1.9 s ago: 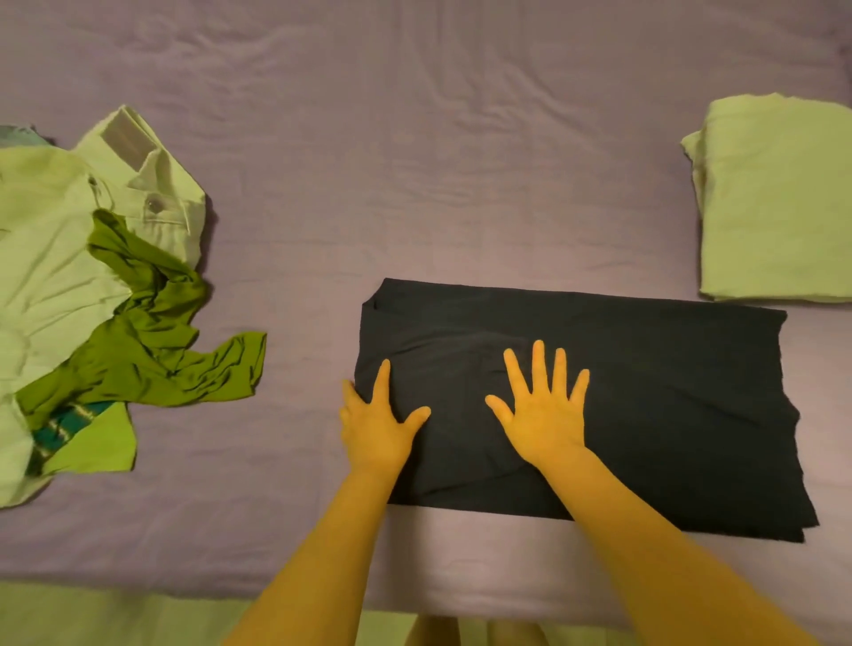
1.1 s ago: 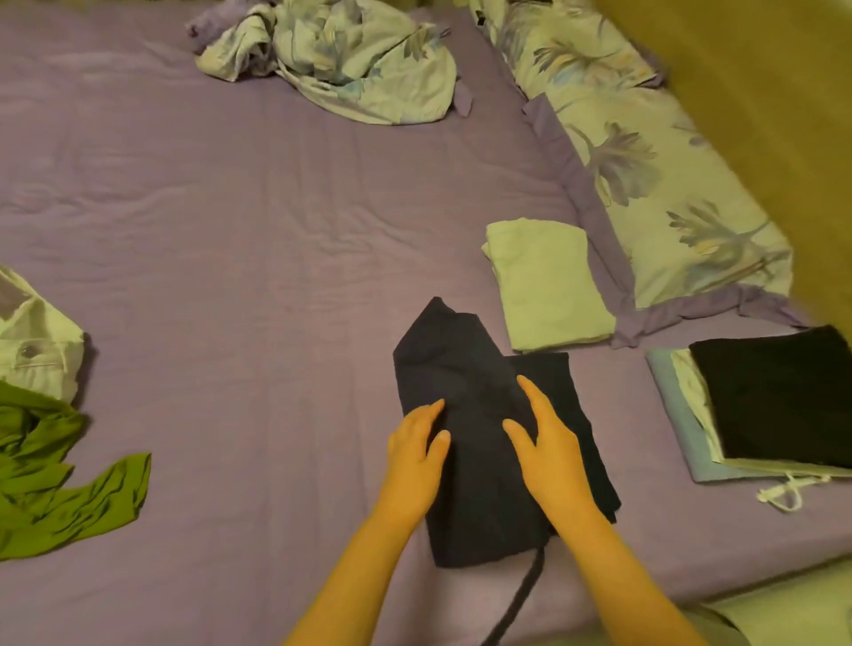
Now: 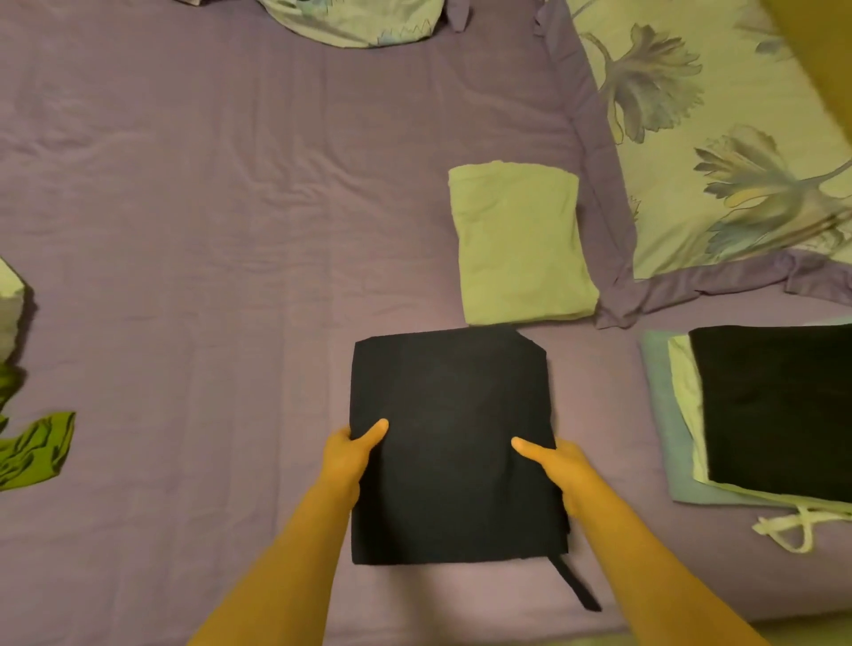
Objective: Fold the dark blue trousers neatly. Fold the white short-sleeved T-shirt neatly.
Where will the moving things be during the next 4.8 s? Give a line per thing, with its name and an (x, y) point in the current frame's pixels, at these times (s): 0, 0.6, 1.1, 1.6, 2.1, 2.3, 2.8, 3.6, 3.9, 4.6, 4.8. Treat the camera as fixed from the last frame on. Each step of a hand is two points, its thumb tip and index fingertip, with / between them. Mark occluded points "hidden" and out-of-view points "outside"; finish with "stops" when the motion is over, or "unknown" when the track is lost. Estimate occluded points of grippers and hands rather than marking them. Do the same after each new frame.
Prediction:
dark blue trousers: (455, 446) (559, 453) outside outside (841, 389) (841, 389) (841, 389) hidden hidden hidden hidden
left hand: (386, 421)/(373, 425) (460, 407)/(452, 377) (796, 412)/(769, 341) (824, 410)/(814, 325) (784, 436)/(790, 368) (780, 422)/(770, 375) (633, 463)/(593, 405) outside outside outside outside
right hand: (511, 441)/(521, 438) (675, 445)/(675, 419) outside outside (820, 409)/(846, 370) (838, 417)/outside (667, 425)/(649, 381) outside outside outside outside

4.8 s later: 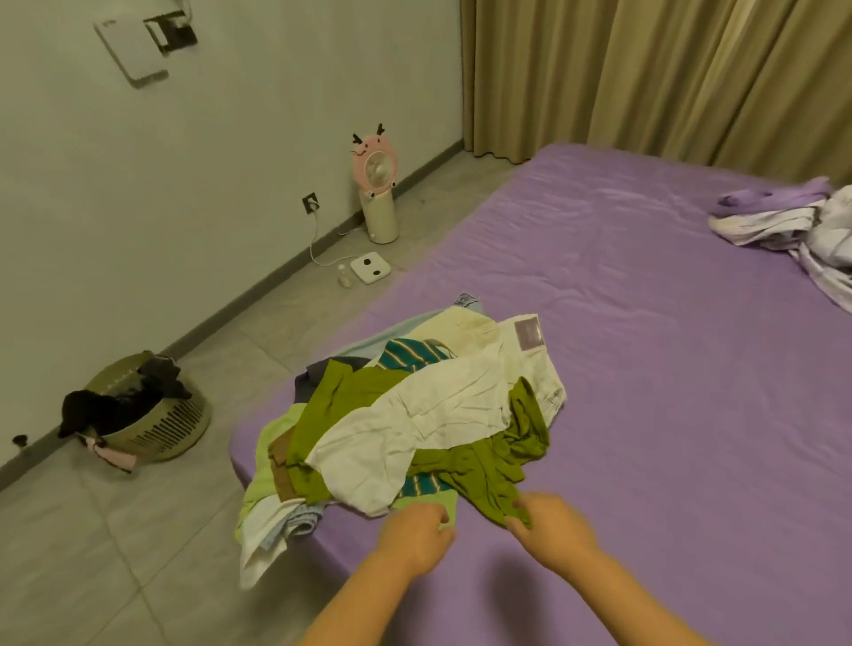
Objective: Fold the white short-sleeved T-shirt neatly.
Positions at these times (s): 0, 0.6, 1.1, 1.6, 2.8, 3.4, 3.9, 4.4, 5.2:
white short-sleeved T-shirt: (406, 426) (447, 427) (458, 431) (447, 397) outside outside outside hidden hidden
left hand: (454, 522)/(445, 512) (453, 379)/(453, 373) (467, 358)/(467, 363) (500, 269)/(496, 283) unknown
right hand: (506, 513)/(518, 513) (473, 426)/(491, 417) (478, 403)/(492, 394) (522, 324)/(521, 323) unknown

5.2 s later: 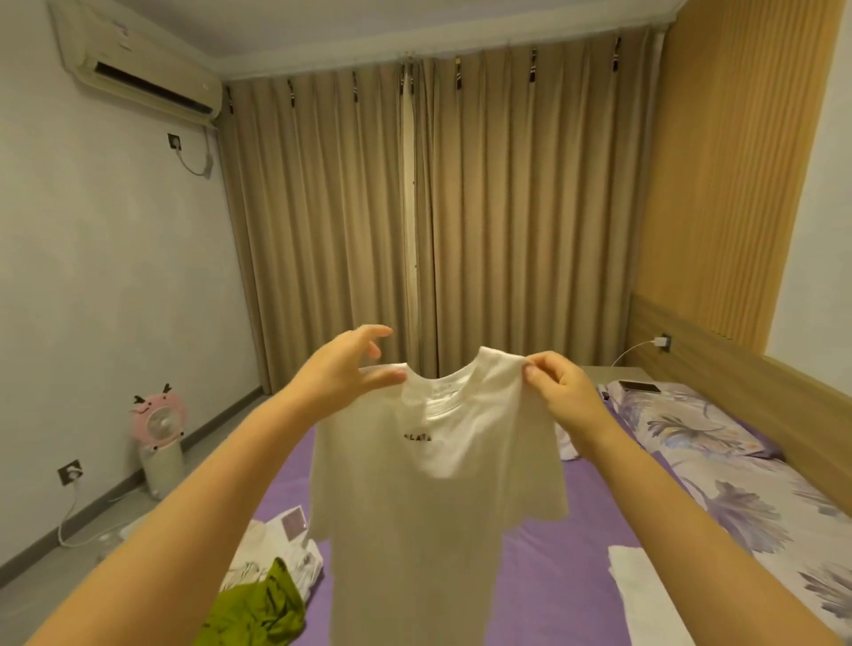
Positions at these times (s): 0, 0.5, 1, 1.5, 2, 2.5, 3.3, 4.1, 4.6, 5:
white short-sleeved T-shirt: (426, 513) (448, 537) (424, 519) (394, 543) outside outside (457, 644) outside outside (459, 641)
left hand: (404, 374)/(391, 337) (338, 394)/(330, 407) (336, 381)/(313, 396) (313, 431)/(318, 432) (312, 479)/(298, 487) (365, 568)/(365, 577) (405, 546)/(405, 552) (525, 640)/(523, 610) outside/(533, 588) (487, 631)/(477, 606)
right hand: (524, 366)/(514, 373) (528, 390)/(530, 390) (533, 379)/(535, 394) (539, 422)/(533, 421) (548, 502)/(560, 524) (550, 608)/(554, 614) (537, 575)/(537, 580) (562, 617)/(569, 628) (560, 631)/(583, 619) (502, 605)/(517, 581)

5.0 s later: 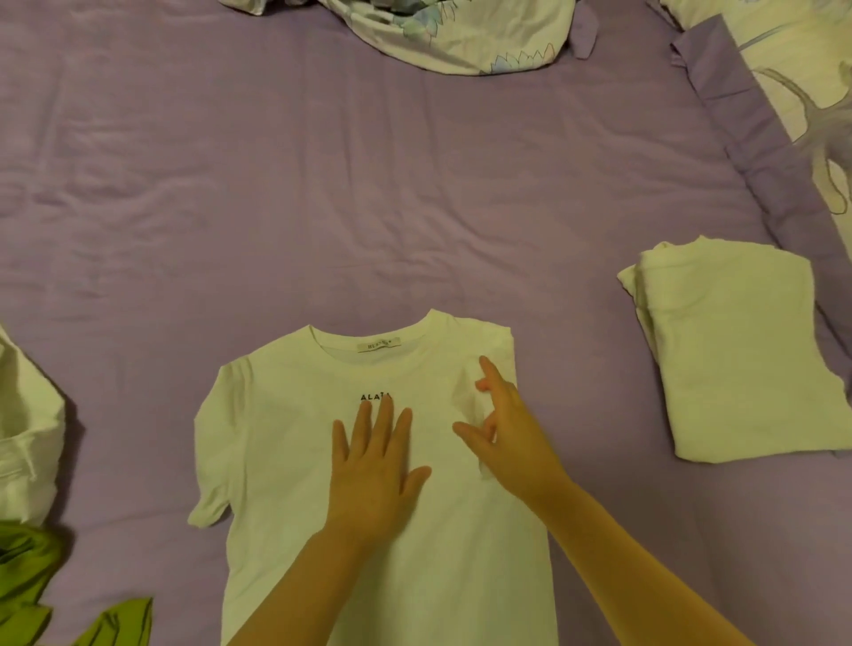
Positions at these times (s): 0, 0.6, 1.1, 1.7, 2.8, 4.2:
white short-sleeved T-shirt: (383, 499) (368, 517) (347, 517) (351, 506) (373, 512) outside
left hand: (432, 460)/(406, 405) (253, 446)/(251, 401) (222, 426)/(197, 437) (164, 431)/(164, 440) (291, 454)/(284, 406) outside
right hand: (457, 416)/(480, 360) (346, 444)/(372, 386) (242, 455)/(273, 394) (215, 453)/(256, 386) (307, 499)/(348, 456) outside

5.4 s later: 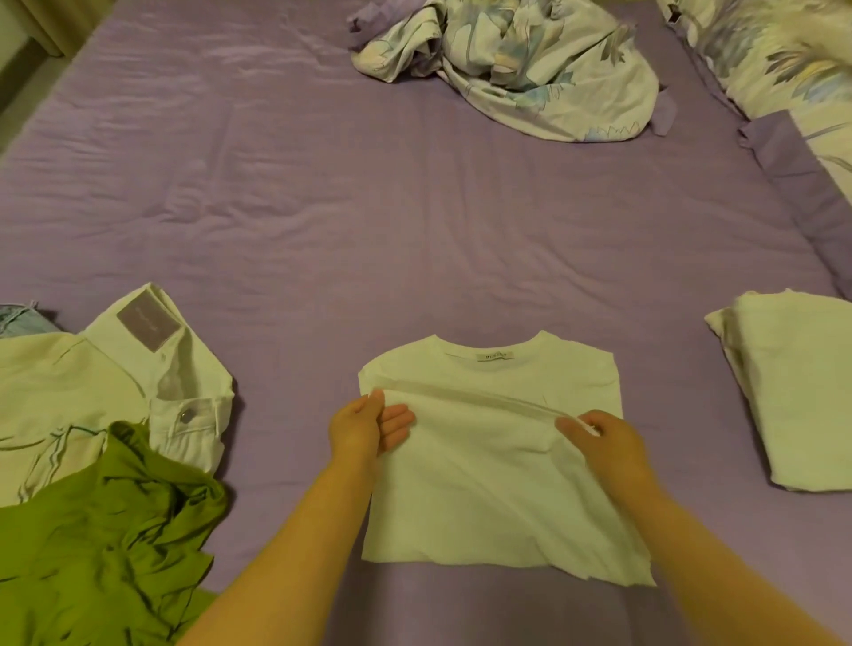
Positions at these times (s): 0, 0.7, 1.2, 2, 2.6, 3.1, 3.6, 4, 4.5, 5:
white short-sleeved T-shirt: (495, 466) (495, 431) (506, 419) (512, 433) (521, 428) (442, 422) (434, 440) (565, 488) outside outside
left hand: (383, 392)/(386, 397) (519, 396)/(496, 359) (568, 390)/(539, 349) (600, 461)/(573, 419) (555, 378)/(558, 370) (366, 374)/(399, 377) (406, 411)/(393, 412) (475, 422)/(479, 415) (816, 387)/(827, 372) (832, 436)/(766, 387)
right hand: (559, 417)/(576, 441) (572, 368)/(586, 367) (601, 384)/(631, 357) (631, 450)/(632, 439) (570, 420)/(585, 366) (378, 441)/(398, 388) (472, 434)/(489, 417) (551, 462)/(546, 434) outside outside

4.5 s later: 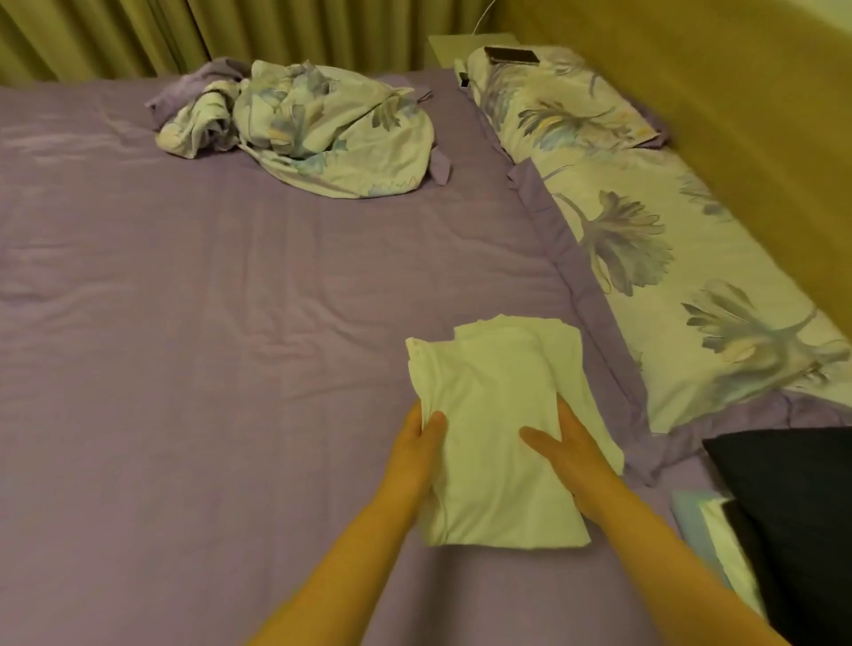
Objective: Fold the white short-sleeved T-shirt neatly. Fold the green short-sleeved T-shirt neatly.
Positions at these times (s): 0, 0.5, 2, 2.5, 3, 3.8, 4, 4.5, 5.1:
white short-sleeved T-shirt: (493, 442) (548, 395) hidden hidden hidden hidden hidden hidden hidden
left hand: (440, 410)/(445, 395) (518, 444)/(479, 406) unknown
right hand: (518, 421)/(533, 381) (571, 433)/(584, 386) unknown

